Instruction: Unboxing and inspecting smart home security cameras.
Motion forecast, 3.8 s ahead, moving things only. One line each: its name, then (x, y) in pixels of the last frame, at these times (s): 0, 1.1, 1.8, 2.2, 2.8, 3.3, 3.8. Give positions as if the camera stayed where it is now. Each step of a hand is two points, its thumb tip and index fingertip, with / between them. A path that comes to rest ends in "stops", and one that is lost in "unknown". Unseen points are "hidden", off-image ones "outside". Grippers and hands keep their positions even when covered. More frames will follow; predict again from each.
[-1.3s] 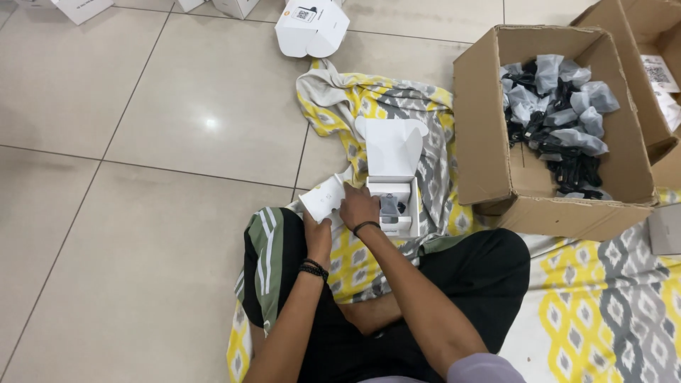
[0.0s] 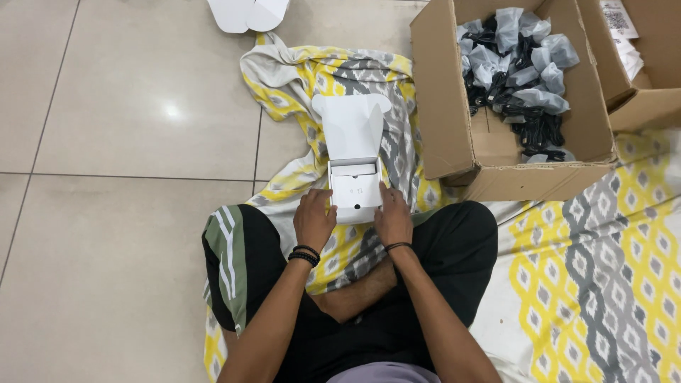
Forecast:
white camera box with hinged lid: (355, 187) (356, 184) (361, 192) (363, 193) (359, 192) (362, 186) (467, 204)
left hand: (335, 209)/(330, 193) (298, 152)/(326, 151) (320, 162)/(334, 156) (327, 167)/(337, 161) (324, 189)/(326, 174) (345, 191)/(328, 173) (453, 244)/(421, 178)
right hand: (378, 211)/(383, 182) (417, 147)/(381, 151) (396, 156)/(381, 161) (393, 161)/(378, 163) (400, 183)/(384, 171) (380, 195)/(389, 170) (484, 245)/(520, 199)

